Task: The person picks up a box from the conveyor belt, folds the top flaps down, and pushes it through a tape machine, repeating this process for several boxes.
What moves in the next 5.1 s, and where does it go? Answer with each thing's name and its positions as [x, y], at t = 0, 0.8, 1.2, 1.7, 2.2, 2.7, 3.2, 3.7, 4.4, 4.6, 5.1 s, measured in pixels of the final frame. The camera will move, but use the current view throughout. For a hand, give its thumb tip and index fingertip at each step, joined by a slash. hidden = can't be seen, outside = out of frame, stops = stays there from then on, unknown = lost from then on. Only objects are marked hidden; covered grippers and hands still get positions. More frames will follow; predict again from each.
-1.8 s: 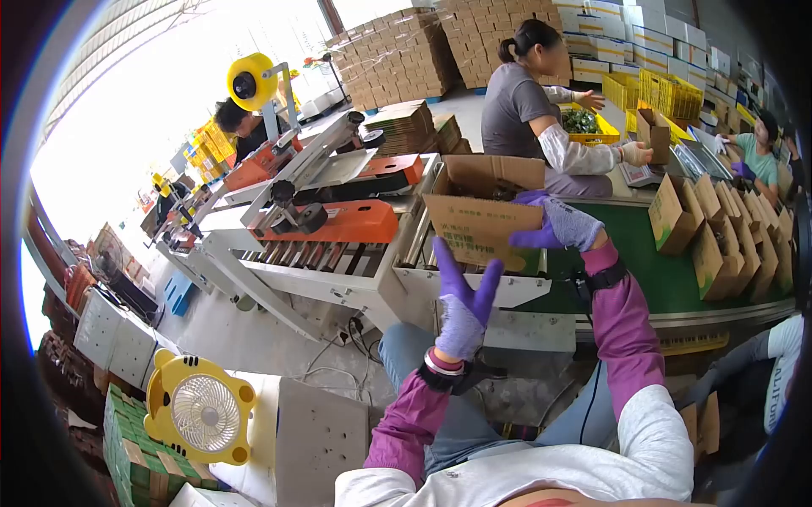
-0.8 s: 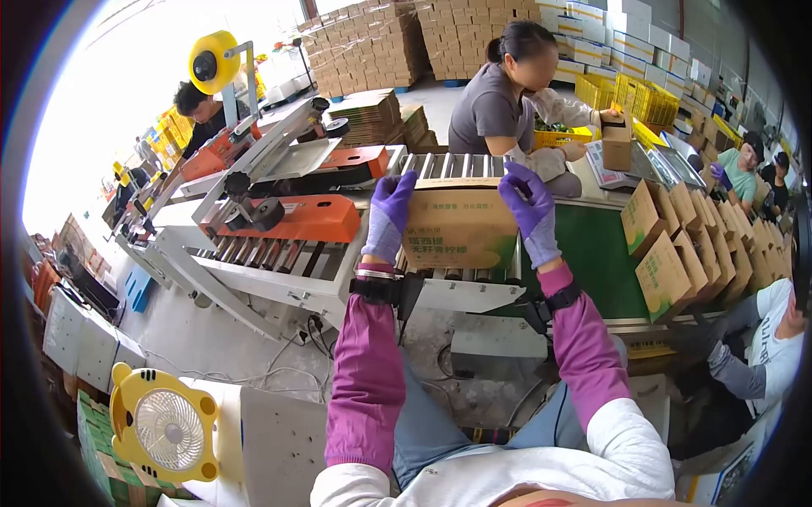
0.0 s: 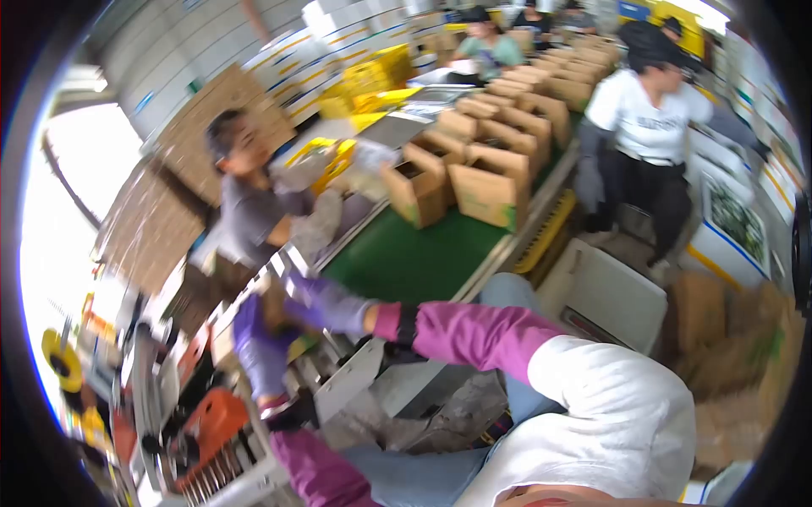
brown cardboard box with green print: [488, 189] [488, 189] [488, 189] [488, 189] [488, 189] [488, 189] [412, 182] [400, 208] [296, 307] [275, 339] [263, 353]
left hand: [293, 330]/[256, 298] [332, 337]/[307, 315] [329, 337]/[309, 317] [327, 333]/[314, 315] [310, 335]/[302, 320] [306, 348]/[303, 339] [313, 350]/[309, 350] [324, 370]/[317, 367] [375, 355]/[354, 338] [252, 411]/[244, 405] [232, 325]/[212, 328]
right hand: [291, 308]/[288, 288] [322, 357]/[318, 342] [325, 356]/[318, 344] [319, 351]/[316, 337] [323, 354]/[321, 339] [368, 300]/[356, 281] [412, 189]/[413, 173] [411, 228]/[410, 214] [368, 293]/[346, 268] [321, 312]/[293, 297] [270, 302]/[243, 257]

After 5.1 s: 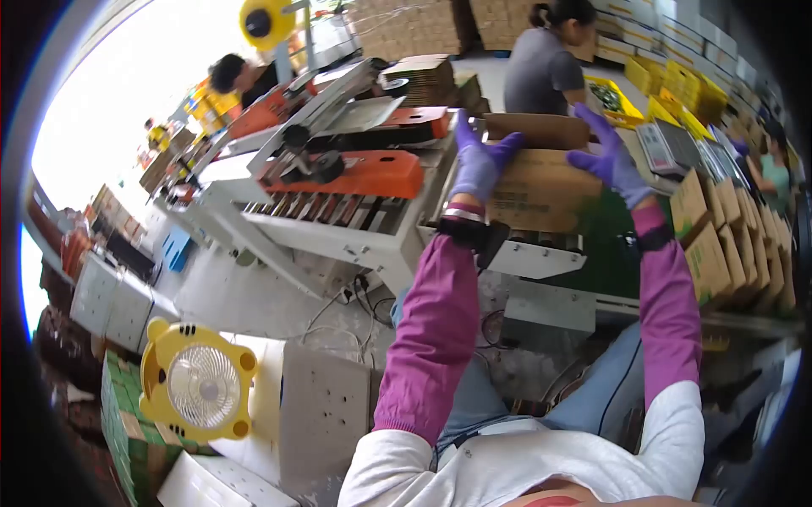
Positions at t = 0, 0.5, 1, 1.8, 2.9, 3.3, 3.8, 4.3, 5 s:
brown cardboard box with green print: [539, 175] [568, 191] [596, 198] [445, 138] hidden hidden hidden hidden hidden
brown cardboard box with green print: [713, 264] [713, 264] [713, 264] [713, 264] [639, 277] [557, 185] [549, 187] [567, 196] [615, 201]
left hand: [516, 131]/[486, 116] [501, 147]/[500, 142] [601, 204]/[613, 164] [527, 200]/[525, 180] [601, 321]/[620, 329] [563, 257]/[568, 259] [531, 148]/[507, 152] [515, 162]/[501, 133] [499, 169]/[507, 160]
right hand: [569, 153]/[581, 106] [585, 159]/[576, 152] [582, 152]/[594, 135] [549, 218]/[549, 200] [623, 288]/[640, 297] [585, 225]/[592, 185] [587, 174]/[587, 137] [597, 182]/[614, 148] [597, 208]/[600, 183]

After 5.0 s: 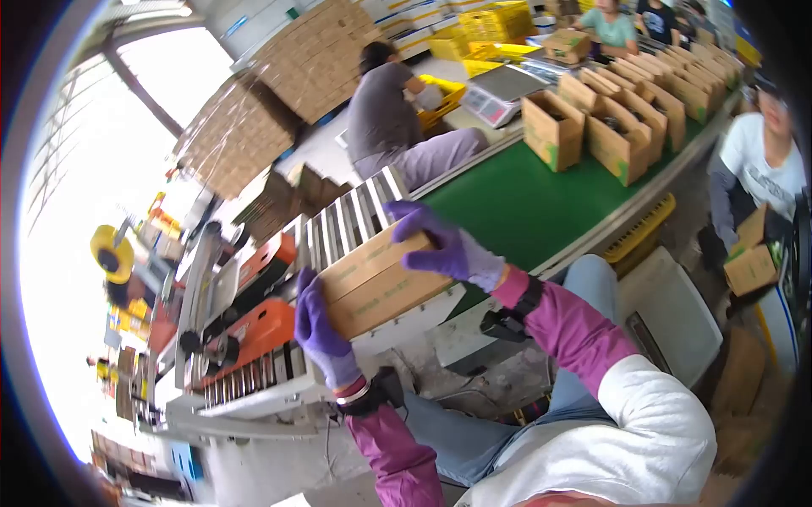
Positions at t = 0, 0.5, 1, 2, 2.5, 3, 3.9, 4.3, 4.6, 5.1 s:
brown cardboard box with green print: [383, 279] [341, 294] [274, 279] [235, 298] hidden hidden hidden hidden hidden hidden
brown cardboard box with green print: [618, 143] [618, 143] [618, 143] [617, 142] [565, 216] [392, 244] [393, 271] [386, 255] [404, 257] [383, 265]
left hand: [311, 295]/[316, 277] [321, 287]/[315, 272] [333, 253]/[307, 223] [410, 264]/[402, 252] [539, 289]/[553, 284] [357, 321]/[359, 306] [310, 265]/[310, 258] [328, 272]/[314, 253] [328, 255]/[319, 237] [325, 263]/[328, 260]
right hand: [404, 267]/[398, 236] [403, 246]/[399, 230] [406, 280]/[398, 252] [616, 167]/[622, 142] [549, 232]/[569, 226] [427, 273]/[420, 246] [399, 233]/[394, 193] [756, 416]/[734, 411] [433, 208]/[428, 148] [411, 215]/[405, 205]

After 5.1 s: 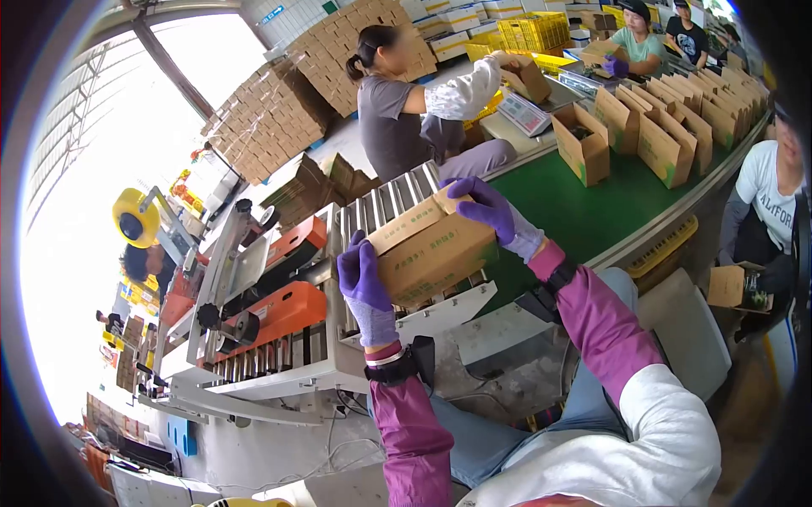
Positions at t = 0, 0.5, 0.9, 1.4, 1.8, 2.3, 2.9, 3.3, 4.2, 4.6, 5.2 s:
brown cardboard box with green print: [431, 251] [420, 239] [326, 251] [324, 238] [324, 238] hidden hidden hidden hidden hidden hidden
brown cardboard box with green print: [581, 144] [581, 144] [581, 144] [581, 144] [580, 142] [563, 264] [393, 266] [404, 250] [400, 262] [403, 269] [412, 261]
left hand: [366, 247]/[368, 245] [459, 252]/[420, 208] [370, 242]/[352, 213] [458, 266]/[452, 246] [457, 265]/[452, 250] [551, 313]/[568, 301] [348, 268]/[337, 255] [347, 258]/[337, 248] [352, 248]/[315, 239] [354, 251]/[341, 245] [353, 260]/[356, 256]
right hand: [458, 208]/[452, 197] [460, 210]/[449, 194] [449, 272]/[442, 246] [503, 222]/[505, 196] [569, 156]/[579, 144] [558, 288]/[580, 272] [436, 264]/[407, 240] [621, 70]/[617, 66] [430, 228]/[412, 177] [424, 230]/[416, 177] [435, 219]/[433, 209]

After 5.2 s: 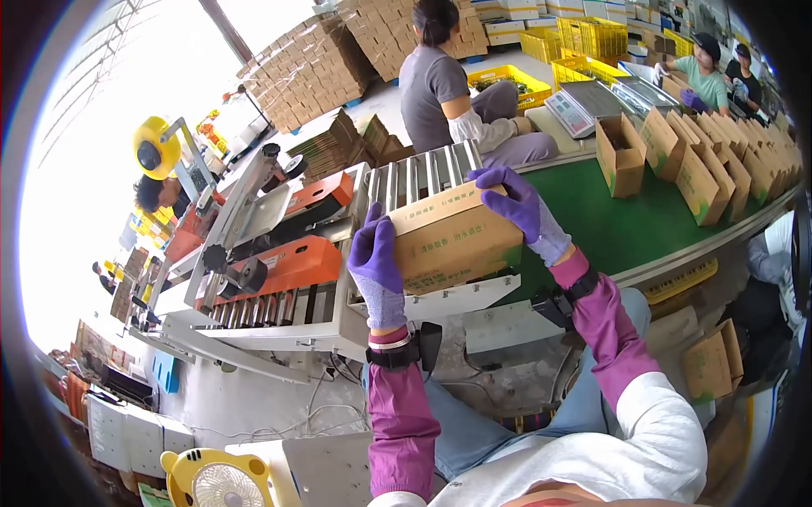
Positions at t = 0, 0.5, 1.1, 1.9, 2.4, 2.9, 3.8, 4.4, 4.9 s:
brown cardboard box with green print: [454, 238] [382, 219] [323, 209] hidden hidden hidden hidden hidden hidden
brown cardboard box with green print: [619, 155] [619, 155] [619, 155] [590, 258] [459, 213] [446, 226] [462, 240] [446, 229] [302, 218]
left hand: [385, 224]/[389, 221] [445, 216]/[429, 168] [485, 260]/[481, 240] [566, 322]/[583, 320] [430, 282]/[426, 272] [419, 203]/[391, 193] [385, 229]/[387, 211] [518, 247]/[490, 186] [333, 205]/[330, 196]
right hand: [481, 199]/[480, 188] [478, 213]/[477, 186] [551, 203]/[557, 181] [576, 291]/[599, 285] [494, 253]/[486, 219] [473, 210]/[471, 154] [493, 218]/[486, 194] [494, 188]/[487, 178] [456, 269]/[449, 247]

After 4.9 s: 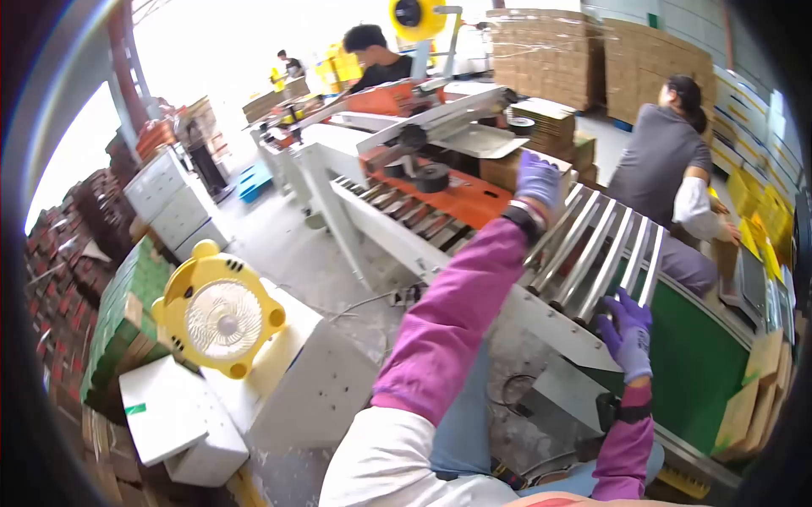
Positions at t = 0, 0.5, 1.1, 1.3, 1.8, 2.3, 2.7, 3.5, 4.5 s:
brown cardboard box with green print: [523, 175] [473, 161] hidden hidden hidden hidden hidden hidden hidden
brown cardboard box with green print: [740, 420] [740, 420] [751, 421] [748, 418] [716, 316] [661, 281] [668, 304] [664, 297] [549, 187]
left hand: [551, 187]/[552, 179] [623, 312]/[620, 299] [621, 310]/[623, 300] [633, 342]/[647, 328] [635, 381]/[643, 373] [626, 222]/[608, 186] [602, 230]/[605, 222] [612, 234]/[615, 228] [561, 210]/[576, 180]
right hand: [599, 320]/[607, 299] [689, 404]/[699, 391] [729, 434]/[745, 424] [725, 414]/[729, 423] [682, 360]/[696, 332] [669, 266]/[692, 229] [674, 293]/[688, 271] [684, 273]/[679, 260] [585, 299]/[600, 277]

